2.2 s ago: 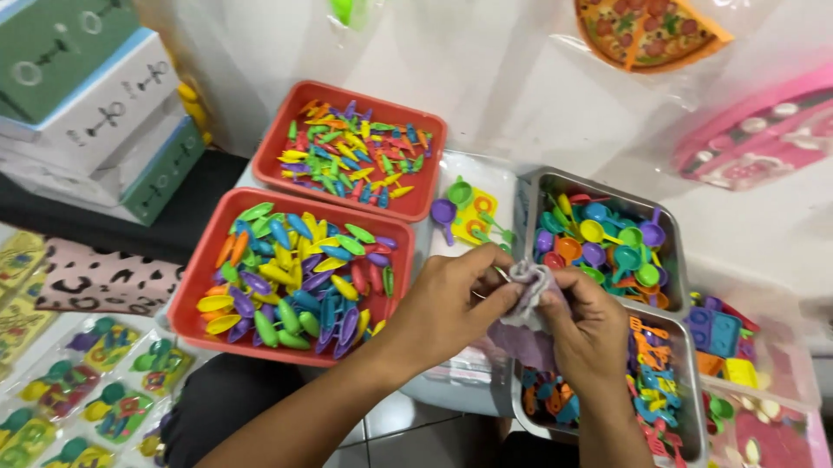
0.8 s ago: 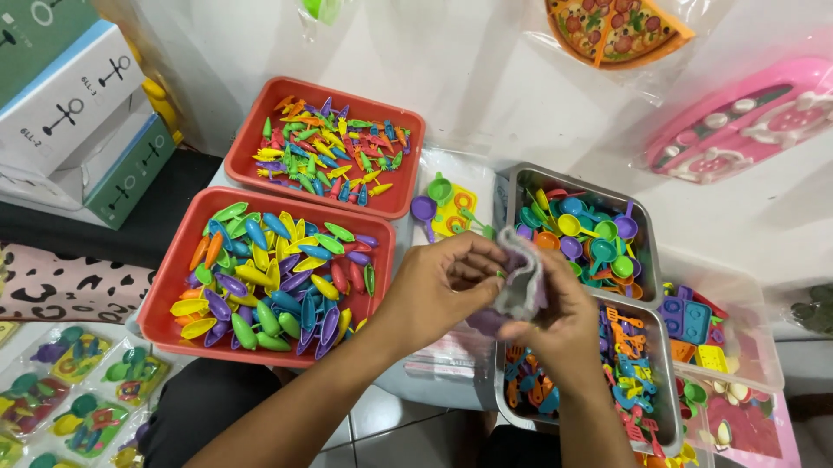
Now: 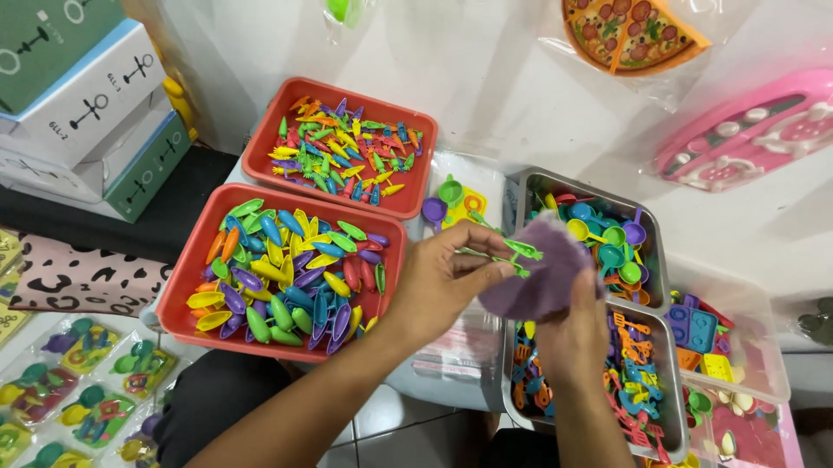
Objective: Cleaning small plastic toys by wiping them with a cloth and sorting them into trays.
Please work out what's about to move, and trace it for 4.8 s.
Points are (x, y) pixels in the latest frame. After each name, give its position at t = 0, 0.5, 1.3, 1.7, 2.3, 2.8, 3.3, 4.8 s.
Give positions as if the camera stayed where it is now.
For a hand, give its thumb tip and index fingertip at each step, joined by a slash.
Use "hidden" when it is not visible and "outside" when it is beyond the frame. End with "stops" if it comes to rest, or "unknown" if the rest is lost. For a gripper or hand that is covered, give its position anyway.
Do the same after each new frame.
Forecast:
purple and grey cloth: (540, 276) (523, 288) (530, 305) (521, 303) (550, 289) (552, 277) (542, 284) (569, 278)
pair of green plastic toy vegetables: (519, 255) (534, 268) (548, 280) (545, 275) (554, 268) (530, 254) (519, 257) (460, 251)
left hand: (506, 276)/(506, 249) (520, 279)/(507, 250) (518, 288)/(512, 274) (527, 294)/(511, 276) (523, 295)/(526, 269) (516, 268)/(518, 256) (530, 279)/(531, 270) (283, 272)/(279, 252)
right hand: (594, 282)/(571, 261) (531, 299)/(532, 268) (549, 296)/(544, 270) (540, 297)/(531, 283) (561, 284)/(566, 259) (575, 273)/(569, 253) (542, 288)/(538, 270) (593, 263)/(597, 246)

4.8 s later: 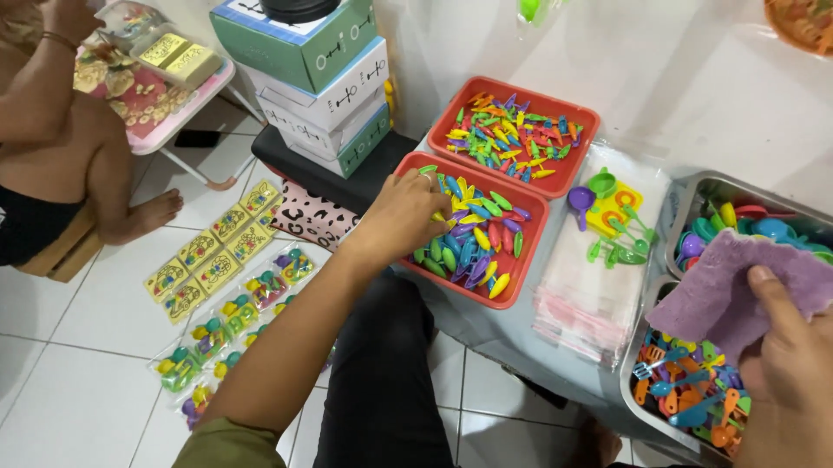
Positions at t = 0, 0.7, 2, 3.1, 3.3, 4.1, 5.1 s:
purple and grey cloth: (731, 289) (748, 291) (679, 272) (668, 283) (665, 277) (673, 291) (702, 285)
pair of yellow plastic toy vegetables: hidden hidden (666, 248) (680, 251) (682, 252) (658, 262) (662, 227)
left hand: (446, 230)/(445, 216) (435, 224)/(440, 198) (673, 267)/(681, 247) (648, 273)/(678, 251) (650, 257)/(683, 233) (655, 275)/(671, 244) (642, 238)/(638, 224)
right hand: (767, 276)/(777, 259) (775, 278)/(777, 264) (683, 294)/(699, 260) (691, 273)/(670, 281) (670, 282)/(670, 263) (679, 288)/(683, 285) (742, 290)/(723, 256)

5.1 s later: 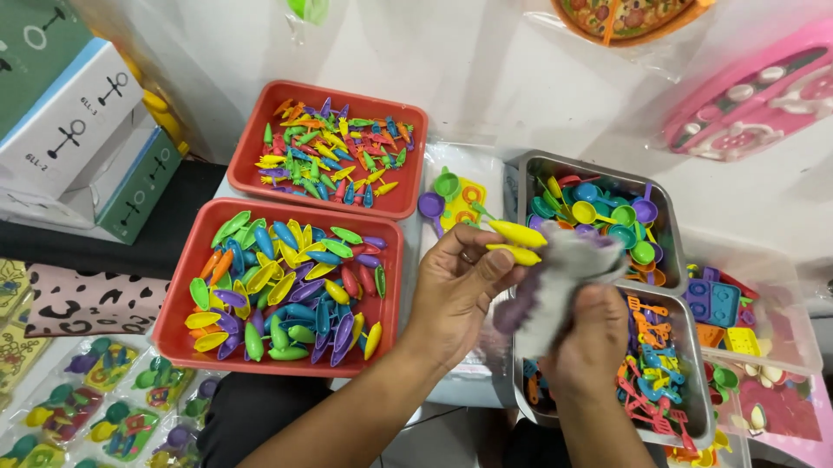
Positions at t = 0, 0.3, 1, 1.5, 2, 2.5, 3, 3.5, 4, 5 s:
purple and grey cloth: (560, 286) (533, 274) (552, 268) (543, 281) (560, 270) (548, 279) (567, 267) (546, 270) (553, 261) (571, 277)
pair of yellow plastic toy vegetables: (517, 242) (514, 229) (536, 254) (534, 255) hidden hidden hidden hidden (533, 261) hidden
left hand: (501, 258)/(494, 242) (506, 251)/(496, 235) (525, 277)/(515, 263) (523, 288)/(514, 274) (523, 302)/(521, 250) (526, 292)/(539, 251) (535, 299)/(550, 263) (537, 296)/(538, 255) (533, 270)/(530, 236) (587, 285)/(597, 260)
right hand: (594, 286)/(569, 251) (581, 270)/(533, 251) (563, 274)/(532, 282) (555, 288)/(555, 271) (592, 267)/(571, 242) (542, 283)/(555, 273) (594, 266)/(557, 284) (556, 274)/(543, 272) (588, 258)/(551, 292) (571, 278)/(540, 271)

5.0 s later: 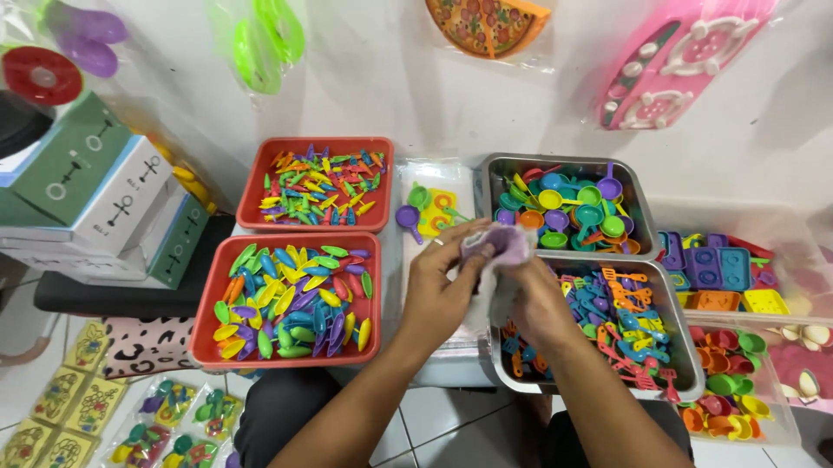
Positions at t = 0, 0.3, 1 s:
purple and grey cloth: (500, 252) (492, 282) (573, 256)
left hand: (488, 252)/(496, 230) (471, 282)/(486, 253) (425, 293)/(425, 254)
right hand: (514, 256)/(494, 255) (479, 300)/(486, 270) (570, 251)/(571, 232)

